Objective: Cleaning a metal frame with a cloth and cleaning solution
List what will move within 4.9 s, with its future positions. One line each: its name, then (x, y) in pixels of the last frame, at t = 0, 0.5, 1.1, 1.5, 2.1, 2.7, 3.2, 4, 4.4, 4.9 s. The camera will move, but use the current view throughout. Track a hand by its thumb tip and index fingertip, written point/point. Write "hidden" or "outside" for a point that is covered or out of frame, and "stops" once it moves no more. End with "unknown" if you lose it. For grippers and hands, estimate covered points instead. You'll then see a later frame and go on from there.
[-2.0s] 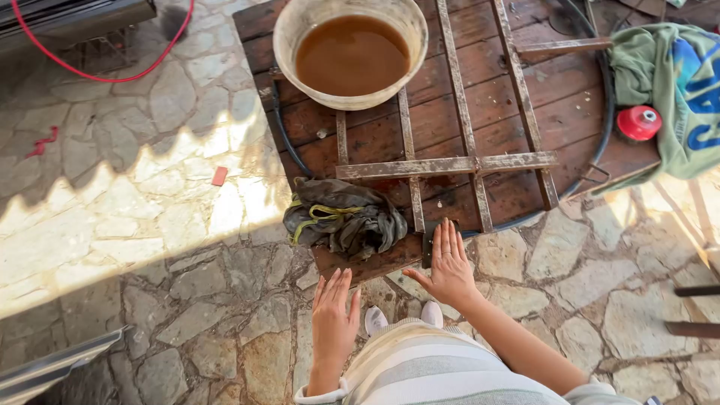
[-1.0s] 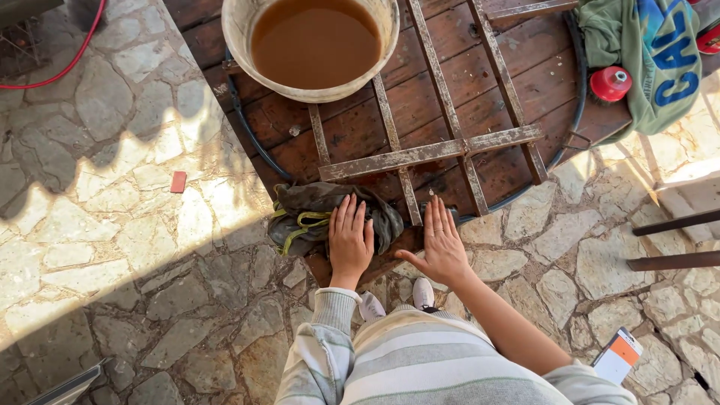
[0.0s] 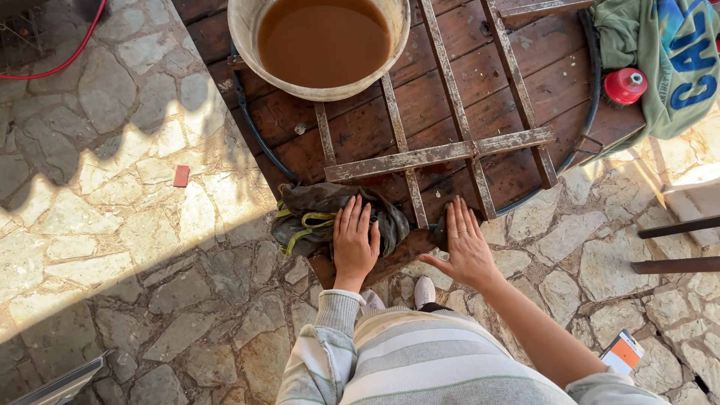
right hand: (414, 261)/(449, 208) (416, 278)/(443, 220) (428, 271)/(446, 220) (458, 247)/(460, 214) (450, 248)/(458, 218) (441, 245)/(444, 218) (438, 243)/(445, 215) (429, 241)/(433, 219) (442, 236)/(448, 218) (443, 234)/(443, 217)

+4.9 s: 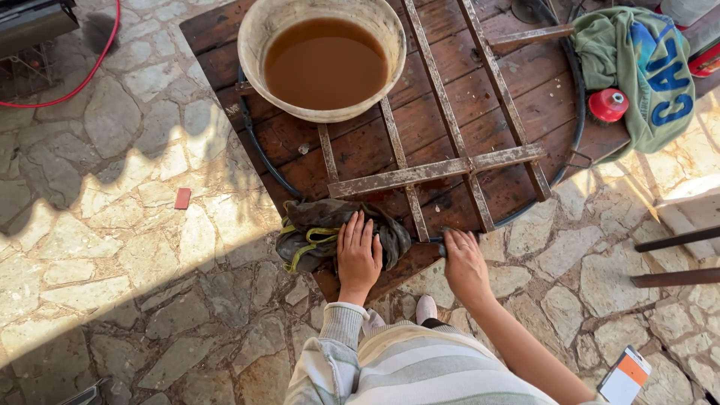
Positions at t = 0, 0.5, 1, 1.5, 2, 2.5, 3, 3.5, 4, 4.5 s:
right hand: (446, 249)/(445, 232) (448, 252)/(441, 233) (440, 251)/(434, 233) (447, 263)/(437, 233) (438, 264)/(433, 238) (450, 271)/(438, 237) (451, 266)/(440, 235) (444, 253)/(442, 228) (447, 268)/(449, 230) (446, 271)/(450, 236)

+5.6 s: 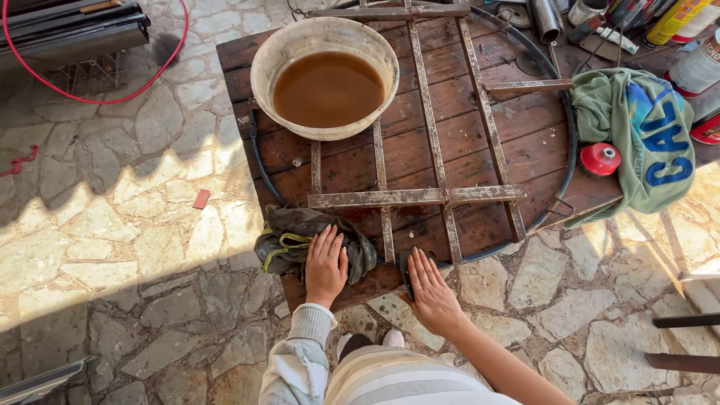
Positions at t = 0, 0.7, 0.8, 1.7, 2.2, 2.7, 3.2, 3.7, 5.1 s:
right hand: (401, 294)/(409, 258) (406, 285)/(420, 251) (397, 276)/(412, 242) (407, 279)/(420, 246) (410, 300)/(415, 263) (394, 291)/(405, 254) (409, 297)/(421, 262) (393, 299)/(403, 262) (413, 292)/(423, 258)

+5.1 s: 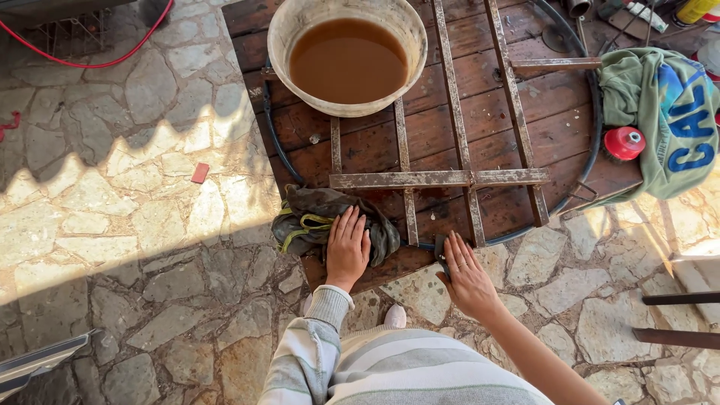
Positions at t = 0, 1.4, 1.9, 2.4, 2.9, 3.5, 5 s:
black sandpaper sheet: (446, 254) (429, 250) (438, 254) (428, 254) (443, 247) (443, 258) (428, 256)
right hand: (435, 275)/(446, 241) (417, 268)/(430, 236) (426, 276)/(440, 243) (415, 278)/(428, 243) (433, 268)/(445, 235) (435, 277)/(446, 244) (417, 279)/(427, 243)

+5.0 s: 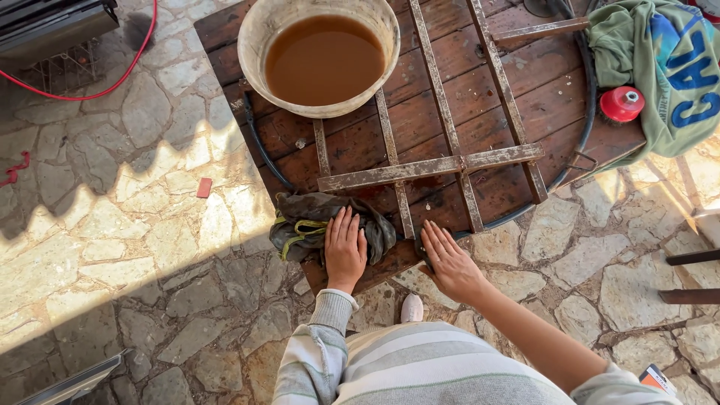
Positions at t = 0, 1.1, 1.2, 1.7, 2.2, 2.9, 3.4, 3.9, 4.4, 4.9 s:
dark grey rag with yellow-green trim: (332, 227) (330, 226) (330, 228) (330, 226) (326, 230) (323, 231) (321, 228) (423, 235) (404, 281) (283, 249)
black sandpaper sheet: (425, 245) (456, 251) (494, 256) (468, 245) (367, 63) (358, 46) (544, 210) (597, 267) (558, 254) (432, 246)
left hand: (362, 229)/(358, 215) (362, 229)/(358, 215) (361, 229)/(358, 215) (363, 229)/(358, 213) (362, 235)/(360, 216) (379, 272)/(359, 218) (353, 230)/(353, 220) (457, 245)/(478, 224) (415, 305)/(423, 284) (267, 260)/(255, 249)
right hand: (417, 269)/(422, 232) (464, 267)/(462, 242) (523, 264)/(506, 265) (495, 240)/(483, 246) (365, 60)/(365, 47) (362, 21)/(367, 34) (577, 214)/(562, 214) (636, 279)/(619, 272) (589, 257)/(569, 252) (434, 270)/(434, 234)

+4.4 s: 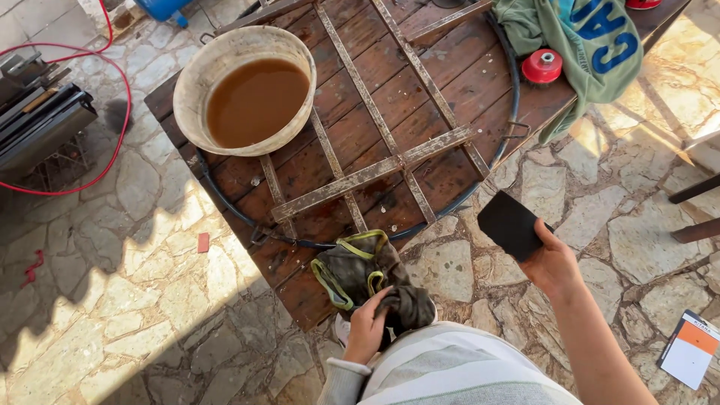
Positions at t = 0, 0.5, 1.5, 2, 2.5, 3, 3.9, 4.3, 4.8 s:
dark grey rag with yellow-green trim: (371, 287) (244, 284) (289, 269) stops
black sandpaper sheet: (511, 225) (387, 247) (393, 233) (394, 237) (388, 236) (388, 240) (419, 228) (403, 221) (392, 228)
left hand: (387, 307)/(390, 286) (230, 298)/(218, 291) (313, 272)/(298, 254) stops
right hand: (537, 220)/(522, 220) (396, 269)/(385, 236) (381, 251)/(396, 220) (384, 261)/(395, 230) (382, 260)/(389, 230) (379, 263)/(391, 223) (426, 232)/(427, 219) (398, 234)/(390, 219) (394, 236)/(386, 223)

